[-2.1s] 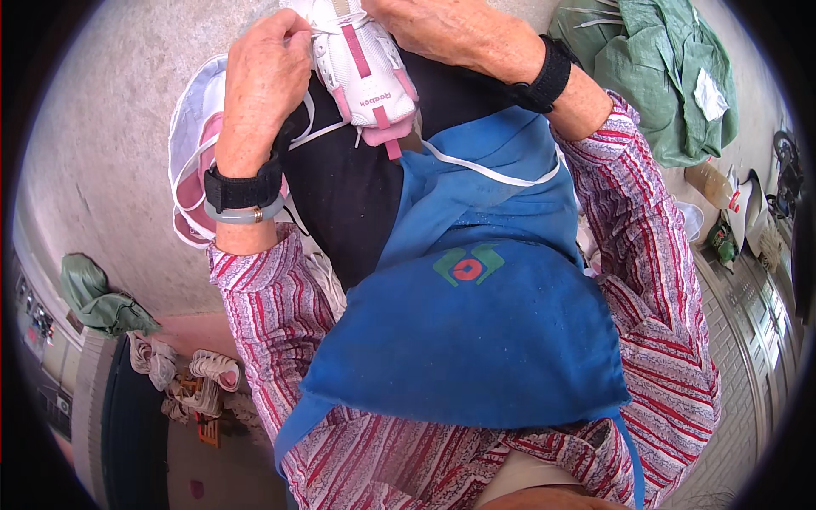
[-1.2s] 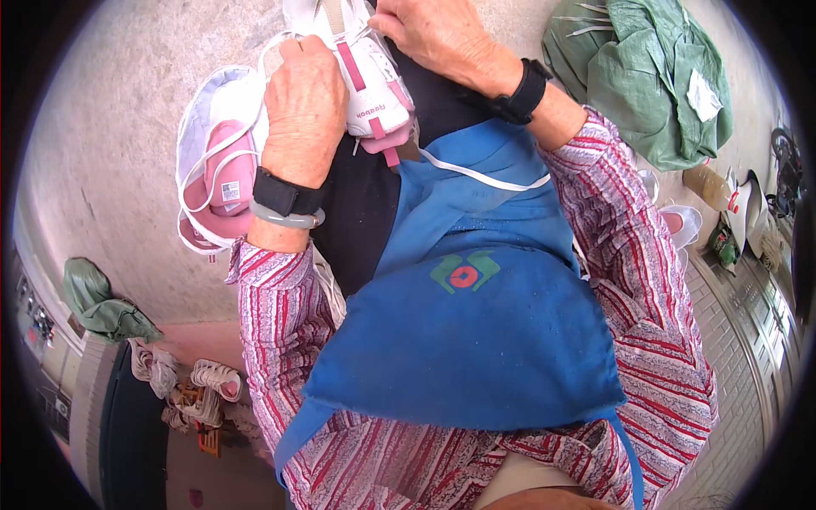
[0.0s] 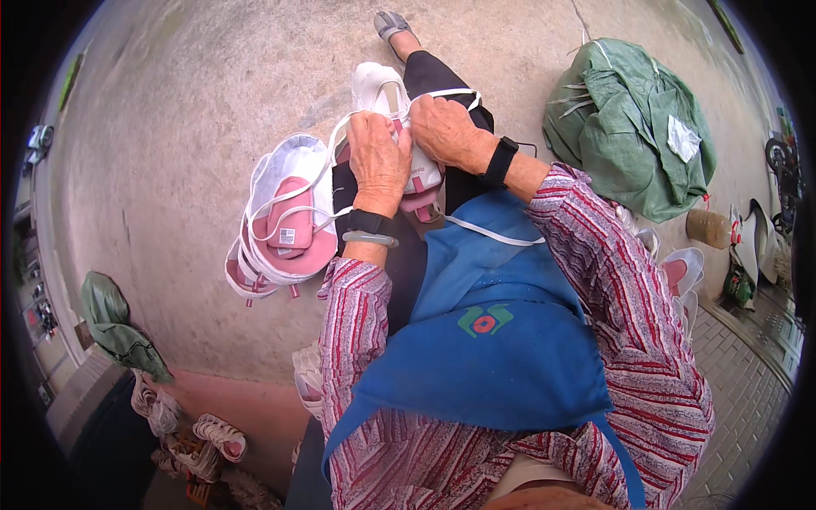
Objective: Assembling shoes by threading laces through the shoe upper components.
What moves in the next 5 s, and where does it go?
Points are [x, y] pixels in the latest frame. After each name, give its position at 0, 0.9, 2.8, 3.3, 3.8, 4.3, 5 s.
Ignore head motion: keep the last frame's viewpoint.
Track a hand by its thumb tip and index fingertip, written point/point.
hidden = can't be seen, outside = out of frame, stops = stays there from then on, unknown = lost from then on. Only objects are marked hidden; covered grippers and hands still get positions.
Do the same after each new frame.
white shoelace being threaded: [398, 115] [401, 109] [388, 126] [381, 124] [381, 115] [378, 129] [374, 132]
left hand: [406, 130]/[390, 126] [403, 124]/[392, 121] [400, 148]/[380, 123] [382, 138]/[376, 123] [365, 135]/[365, 120] [369, 137]/[372, 122] [369, 132]/[359, 123]
right hand: [424, 123]/[430, 115] [427, 128]/[429, 115] [398, 207]/[402, 205] [392, 136]/[399, 129] [405, 92]/[415, 95] [385, 143]/[400, 136] [393, 149]/[407, 159]

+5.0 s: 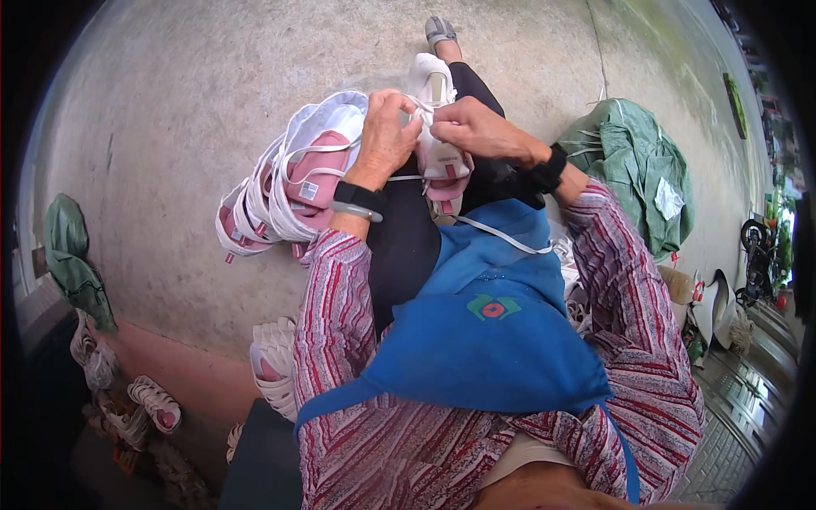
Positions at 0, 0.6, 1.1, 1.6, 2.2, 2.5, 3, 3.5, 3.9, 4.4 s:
white and pink shoe upper: [437, 130] [453, 129] [451, 116] [434, 128] [435, 128] [443, 132] [446, 128] [448, 119] [446, 132] [442, 132]
white shoelace being threaded: [425, 110] [489, 161] [478, 222] [439, 150] [433, 159] [458, 177] [450, 169] [469, 147] [447, 118] [444, 112]
left hand: [418, 109]/[411, 99] [591, 313]/[587, 311] [446, 137]/[471, 148] [466, 199]/[451, 171] [436, 176]/[442, 193] [479, 230]/[477, 258] [427, 136]/[431, 135] [490, 169]/[502, 192] [301, 210]/[314, 251] [83, 352]/[87, 354]
right hand: [440, 129]/[448, 143] [477, 139]/[458, 158] [514, 284]/[501, 286] [455, 154]/[459, 120] [456, 130]/[453, 111] [466, 142]/[453, 148] [459, 204]/[460, 205] [486, 151]/[468, 160] [486, 136]/[477, 146] [559, 124]/[555, 136]

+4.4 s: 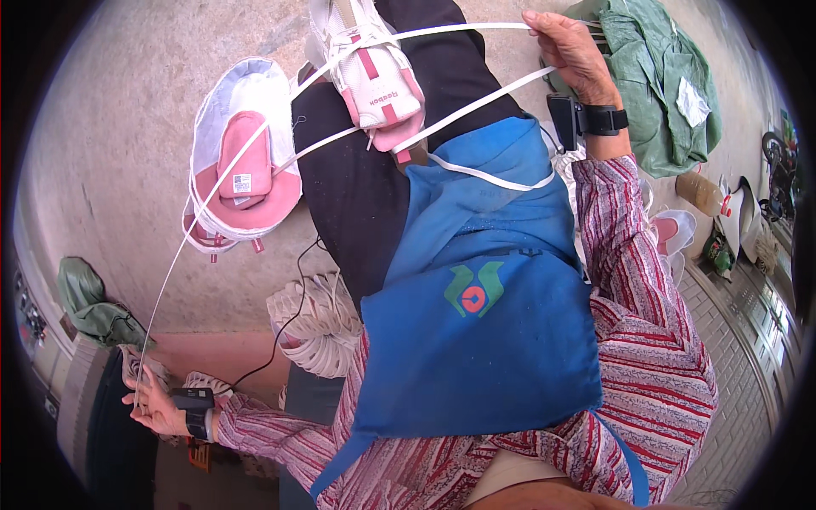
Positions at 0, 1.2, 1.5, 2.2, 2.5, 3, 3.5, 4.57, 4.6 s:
white shoelace being threaded: [363, 43] [351, 46] [355, 55] [370, 55] [356, 64] [367, 51] [340, 46] [352, 58] [357, 56]
left hand: [131, 408]/[134, 408] [296, 60]/[287, 61] [328, 73]/[320, 69] [330, 57]/[326, 58] [334, 56]/[320, 69] [352, 49]/[324, 66] [256, 117]/[261, 105] [166, 273]/[161, 254] [189, 226]/[186, 207]
right hand: [535, 18]/[533, 33] [398, 50]/[409, 62] [413, 62]/[422, 78] [494, 50]/[494, 45] [380, 44]/[383, 37] [413, 43]/[421, 49] [380, 35]/[385, 30] [395, 48]/[408, 44] [397, 49]/[411, 45]

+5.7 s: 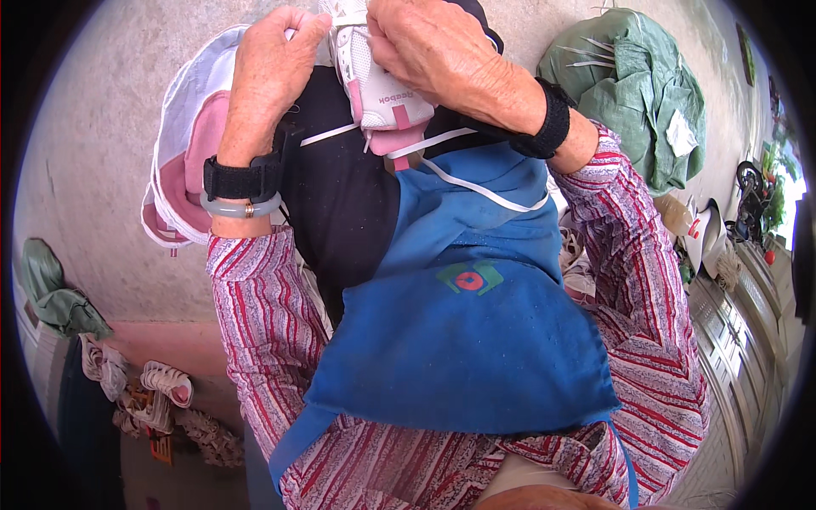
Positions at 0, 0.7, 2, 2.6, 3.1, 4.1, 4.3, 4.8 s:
white and pink shoe upper: [380, 66] [382, 67] [380, 60] [373, 54] [370, 55] [362, 54] [355, 56] [354, 57]
white shoelace being threaded: [349, 19] [356, 22] [375, 31] [369, 30] [372, 33] [365, 30] [357, 31] [356, 26]
left hand: [330, 16]/[313, 33] [343, 20]/[325, 37] [267, 79]/[270, 65] [318, 46]/[320, 48] [321, 35]/[322, 37] [319, 36]/[311, 36] [330, 58]/[313, 34] [320, 58]/[310, 40]
right hand: [383, 35]/[401, 34] [381, 40]/[373, 32] [521, 32]/[521, 32] [501, 102]/[503, 97] [486, 130]/[477, 113] [444, 116]/[441, 105] [438, 87]/[439, 86] [415, 30]/[417, 27]

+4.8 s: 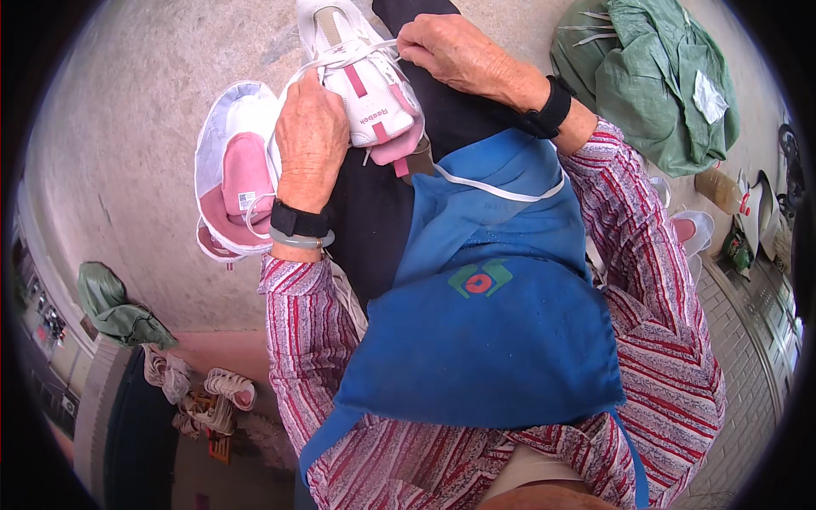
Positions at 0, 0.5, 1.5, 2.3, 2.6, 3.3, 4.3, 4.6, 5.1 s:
white and pink shoe upper: [360, 83] [358, 80] [355, 74] [359, 69] [324, 61] [368, 73] [369, 77] [374, 80] [367, 78]
white shoelace being threaded: [353, 56] [347, 53] [352, 56] [387, 46] [437, 78] [430, 119] [352, 80] [384, 89] [407, 111]
left hand: [330, 90]/[319, 75] [331, 85]/[331, 65] [367, 70]/[361, 58] [324, 123]/[365, 108] [350, 40]/[381, 27] [410, 148]/[447, 166] [383, 121]/[377, 112] [380, 153]/[394, 165] [481, 156]/[482, 195]
right hand: [406, 48]/[409, 43] [392, 39]/[404, 42] [388, 73]/[390, 60] [500, 68]/[473, 98] unknown

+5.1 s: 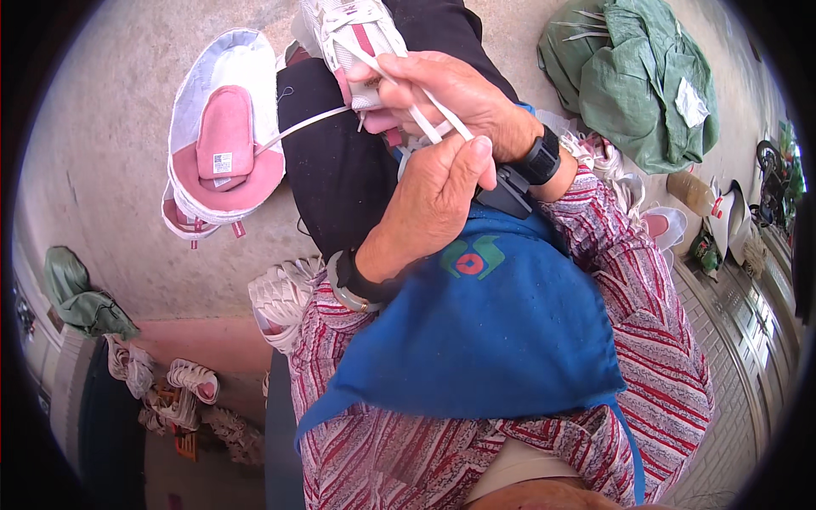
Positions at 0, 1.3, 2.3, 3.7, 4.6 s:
white shoelace being threaded: [402, 89] [362, 26] [359, 29] [364, 34] [347, 33]
left hand: [490, 137]/[482, 179] [131, 266]/[118, 243] [275, 63]/[278, 56] [323, 39]/[321, 42] [327, 69]/[314, 61]
right hand: [384, 52]/[363, 86] [506, 10]/[503, 6] [465, 89]/[463, 75] [456, 93]/[449, 84] [395, 25]/[409, 24]

